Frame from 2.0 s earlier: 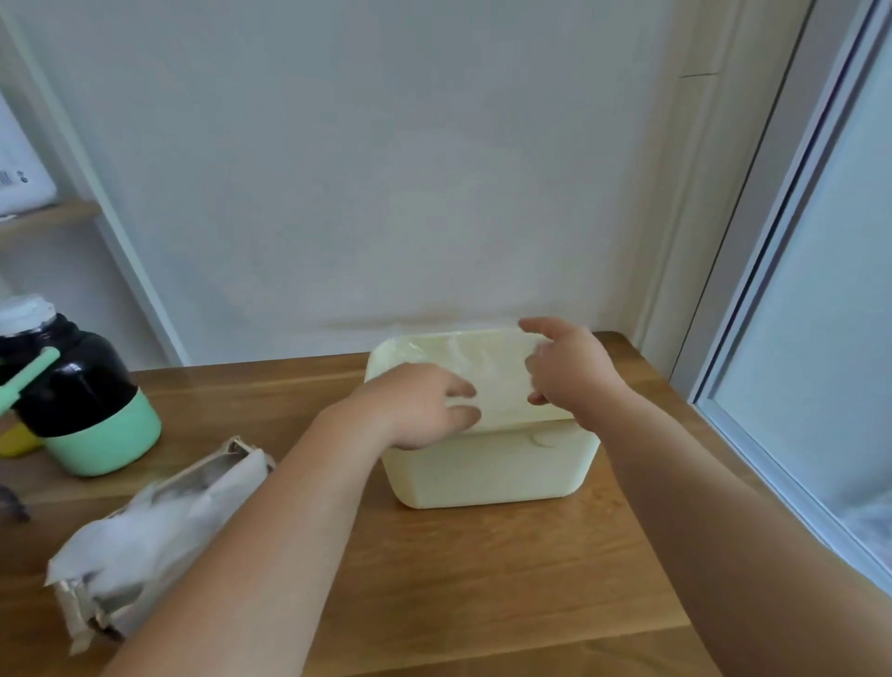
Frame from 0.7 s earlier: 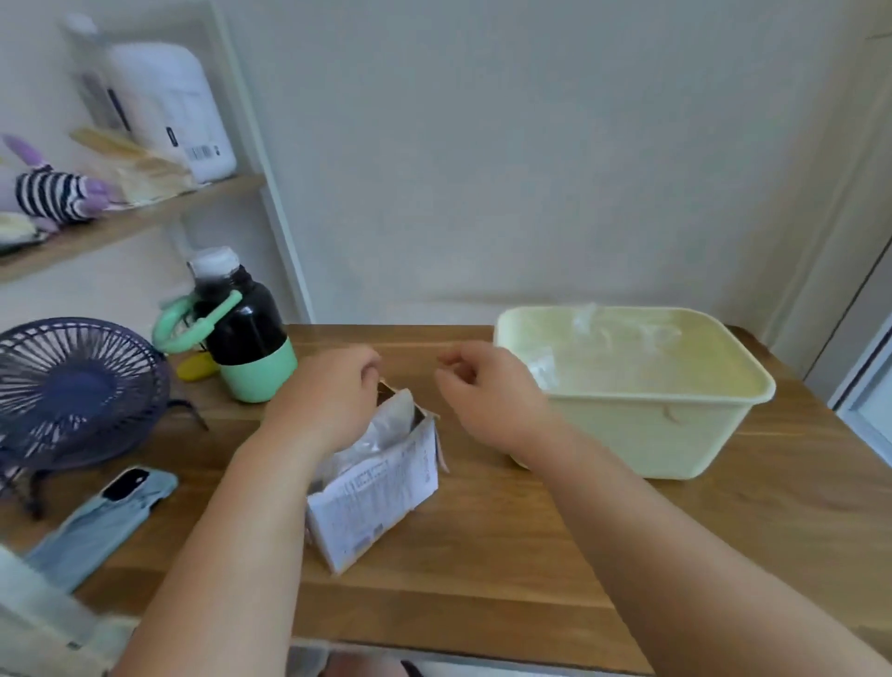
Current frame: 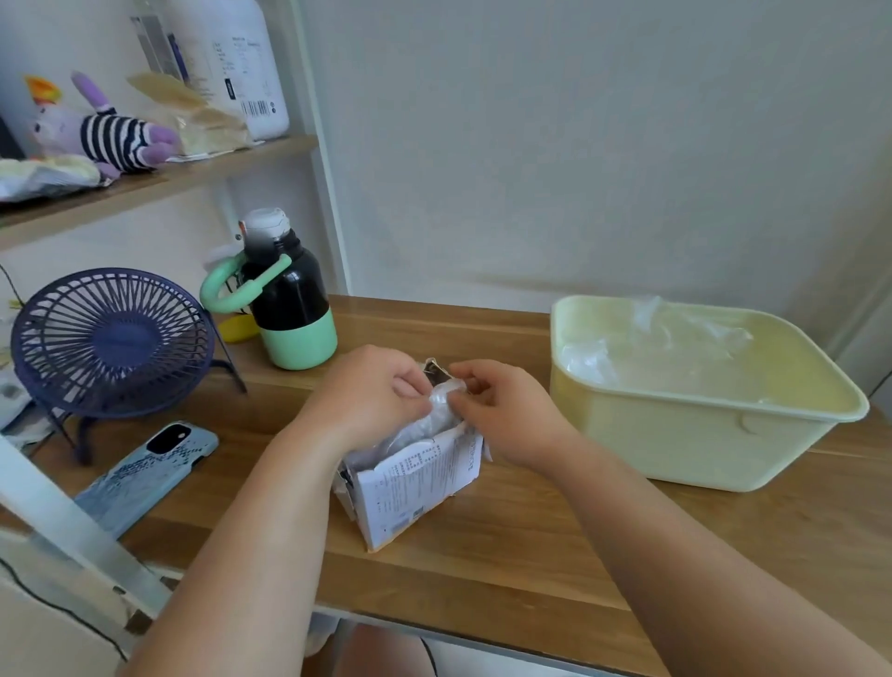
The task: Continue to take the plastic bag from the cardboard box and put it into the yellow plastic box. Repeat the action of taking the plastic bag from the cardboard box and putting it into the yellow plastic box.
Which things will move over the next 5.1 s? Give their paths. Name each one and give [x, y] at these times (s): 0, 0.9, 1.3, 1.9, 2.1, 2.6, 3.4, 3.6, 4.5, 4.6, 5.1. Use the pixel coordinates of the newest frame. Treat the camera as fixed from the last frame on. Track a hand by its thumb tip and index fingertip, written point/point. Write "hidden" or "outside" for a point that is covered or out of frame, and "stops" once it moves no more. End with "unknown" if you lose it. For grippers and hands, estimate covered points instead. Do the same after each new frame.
clear plastic glove: [435, 410] [440, 379] [458, 332] [568, 308] [595, 298] [647, 282] [655, 290] [650, 316] [657, 354] stops
left hand: [435, 402]/[439, 393] [423, 344]/[446, 350] [446, 334]/[387, 273] [540, 305]/[540, 321] [533, 296]/[540, 329] [671, 379]/[699, 378] [594, 259]/[584, 283] [570, 268]/[510, 255] [648, 371]/[635, 362] [651, 353]/[641, 353] [480, 325]/[495, 334]
right hand: [452, 387]/[443, 360] [465, 348]/[455, 361] [505, 319]/[499, 322] [631, 305]/[620, 304] [707, 305]/[686, 306] [586, 301]/[573, 311] [722, 317]/[738, 292] [736, 339]/[748, 309] [700, 394]/[694, 364] [699, 372]/[694, 340] [559, 323]/[546, 314]

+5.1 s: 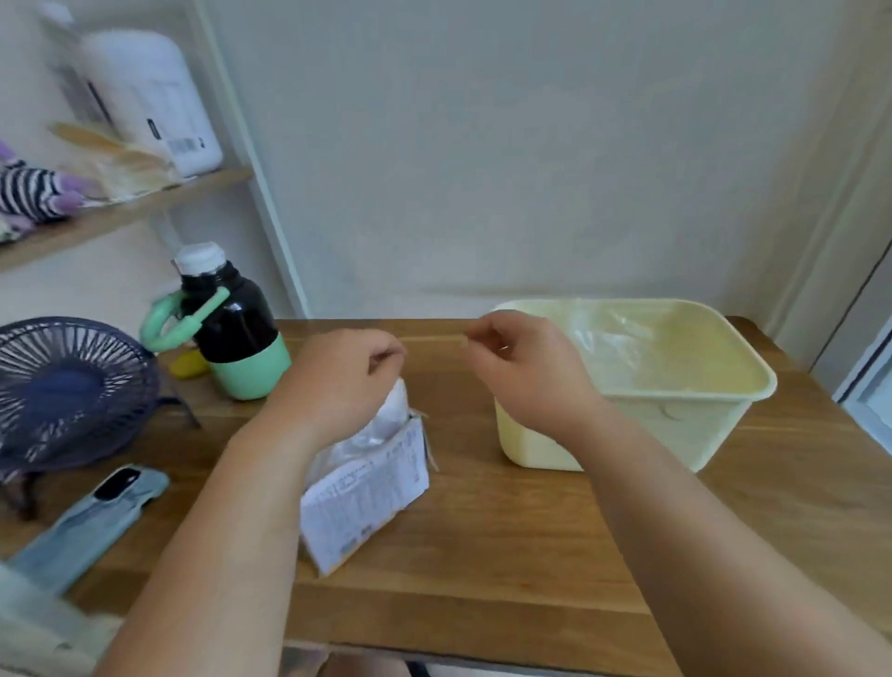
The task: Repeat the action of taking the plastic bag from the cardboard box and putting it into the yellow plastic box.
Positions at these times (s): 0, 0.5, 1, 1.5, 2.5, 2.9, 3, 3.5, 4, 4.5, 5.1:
clear plastic glove: hidden [344, 414] [346, 427] [351, 396] [530, 306] [575, 281] [590, 289] [614, 326] [614, 347] [560, 352] [560, 352]
left hand: [401, 343]/[419, 349] [369, 427]/[363, 403] [363, 419]/[362, 404] [393, 414]/[367, 371] [511, 326]/[501, 324] [500, 294]/[495, 305] [502, 310]/[498, 319] [601, 365]/[601, 336] [579, 400]/[577, 368] [506, 320]/[515, 317] [342, 414]/[368, 408]
right hand: [474, 333]/[465, 325] [385, 403]/[374, 373] [384, 399]/[372, 367] [397, 346]/[390, 366] [559, 328]/[569, 304] [626, 294]/[655, 273] [641, 285]/[661, 273] [654, 328]/[677, 300] [641, 408]/[642, 387] [585, 300]/[567, 283] [384, 401]/[370, 372]

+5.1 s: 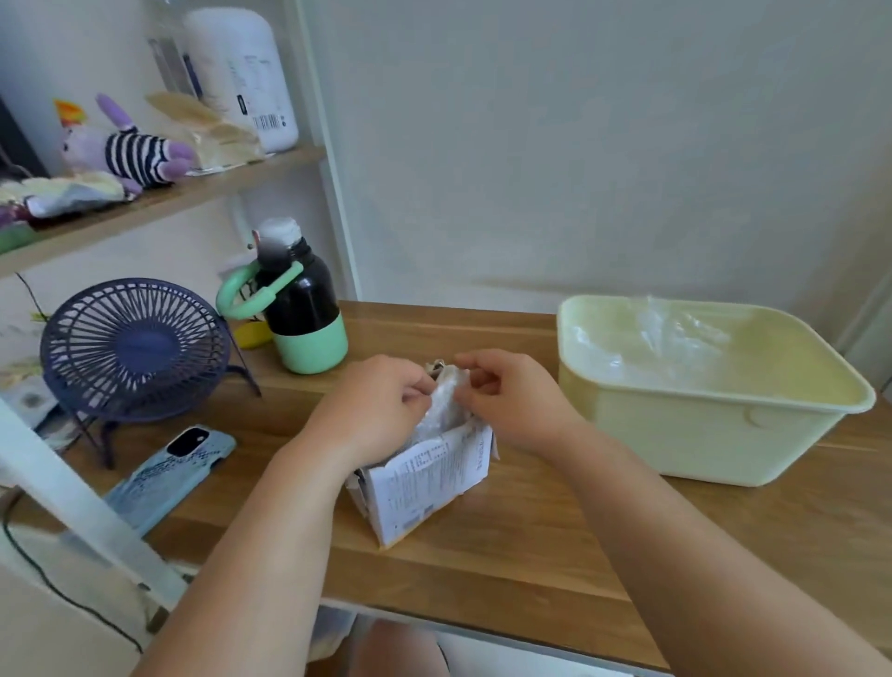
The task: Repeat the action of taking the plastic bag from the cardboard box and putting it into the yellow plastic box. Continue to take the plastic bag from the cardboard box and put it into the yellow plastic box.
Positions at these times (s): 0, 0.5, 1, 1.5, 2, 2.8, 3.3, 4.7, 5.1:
clear plastic glove: [443, 398] [440, 404] [513, 307] [523, 313] [650, 259] [672, 344] [669, 356] [658, 336] [658, 336]
clear plastic glove: hidden hidden hidden hidden hidden hidden hidden [447, 402] [466, 358]
left hand: [423, 390]/[446, 387] [451, 356]/[455, 339] [489, 392]/[456, 349] [571, 297]/[580, 299] [532, 272]/[535, 267] [686, 397]/[659, 378] [637, 403]/[626, 381] [452, 385]/[460, 378] [477, 405]/[453, 338]
right hand: [462, 382]/[448, 353] [445, 374]/[436, 378] [580, 268]/[561, 287] [596, 310]/[583, 300] [739, 301]/[744, 294] [708, 376]/[687, 330] [700, 411]/[685, 353] [466, 390]/[441, 360] [492, 328]/[488, 344]

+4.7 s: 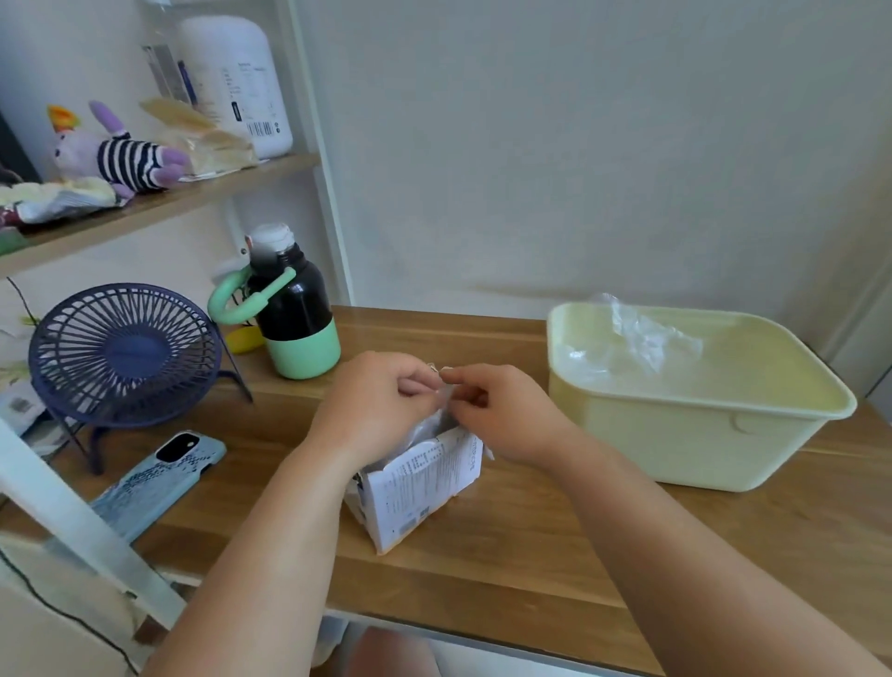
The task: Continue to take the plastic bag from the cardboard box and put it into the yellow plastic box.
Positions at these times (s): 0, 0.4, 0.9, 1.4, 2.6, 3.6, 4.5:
clear plastic glove: [438, 408] [458, 363] [567, 327] [628, 331] [683, 349] [642, 352] [642, 352]
left hand: [442, 392]/[450, 384] [467, 411]/[444, 344] [577, 321]/[549, 335] [603, 299]/[607, 282] [634, 403]/[640, 369] [585, 326]/[597, 326] [436, 392]/[443, 384]
right hand: [456, 396]/[432, 366] [482, 335]/[478, 351] [578, 261]/[571, 299] [640, 308]/[629, 304] [695, 350]/[700, 293] [640, 322]/[621, 303] [453, 394]/[436, 364]

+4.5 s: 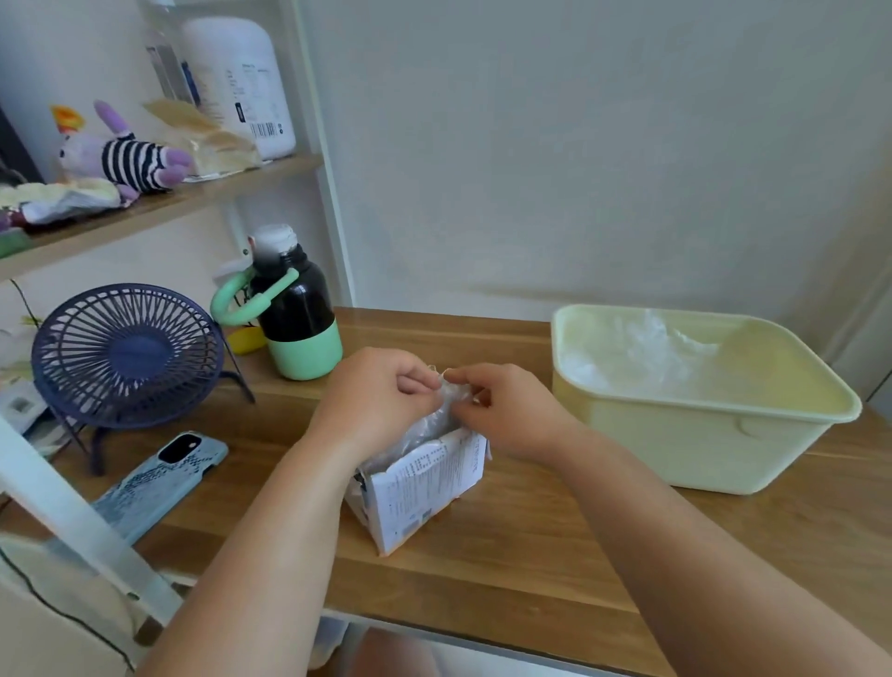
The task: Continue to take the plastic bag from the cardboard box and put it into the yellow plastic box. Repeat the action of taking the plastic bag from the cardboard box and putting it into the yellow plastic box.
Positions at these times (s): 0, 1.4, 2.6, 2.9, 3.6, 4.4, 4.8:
clear plastic glove: [440, 405] [458, 391] [627, 385] [638, 357] [605, 319] [678, 363] [680, 365]
left hand: [439, 394]/[447, 385] [447, 394]/[443, 385] [626, 413]/[634, 426] [584, 316]/[604, 329] [563, 316]/[567, 317] [649, 376]/[636, 340] [635, 394]/[633, 397]
right hand: [456, 395]/[439, 366] [462, 373]/[458, 390] [656, 271]/[620, 290] [680, 315]/[673, 302] [721, 286]/[720, 285] [716, 331]/[722, 329] [729, 349]/[724, 331]

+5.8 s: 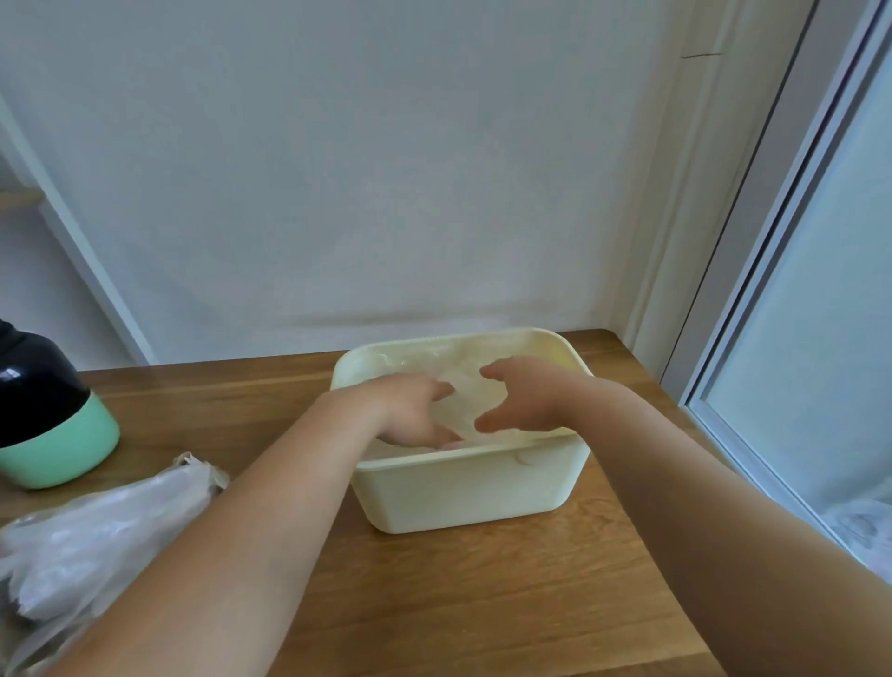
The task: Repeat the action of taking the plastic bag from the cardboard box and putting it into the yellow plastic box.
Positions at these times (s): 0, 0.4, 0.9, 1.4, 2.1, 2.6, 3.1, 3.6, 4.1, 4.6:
clear plastic glove: [467, 398] [463, 407] [251, 509] [251, 509] [251, 509] [251, 509] [251, 509] hidden hidden hidden
clear plastic glove: hidden hidden hidden [155, 532] [182, 523] [163, 511] [208, 447] [234, 492] [370, 442] [393, 410]
left hand: [460, 438]/[452, 381] [454, 422]/[451, 385] [275, 415]/[291, 407] [146, 530]/[161, 495] [186, 501]/[196, 510] [193, 529]/[161, 492] [161, 511]/[134, 559] [188, 396]/[299, 403] [332, 365]/[355, 335] [327, 354]/[338, 331]
right hand: [474, 423]/[476, 363] [485, 422]/[489, 375] [334, 389]/[320, 378] [194, 506]/[158, 476] [199, 506]/[164, 489] [184, 473]/[161, 499] [268, 375]/[262, 413] [195, 423]/[227, 455] [395, 377]/[404, 367] [444, 353]/[476, 310]

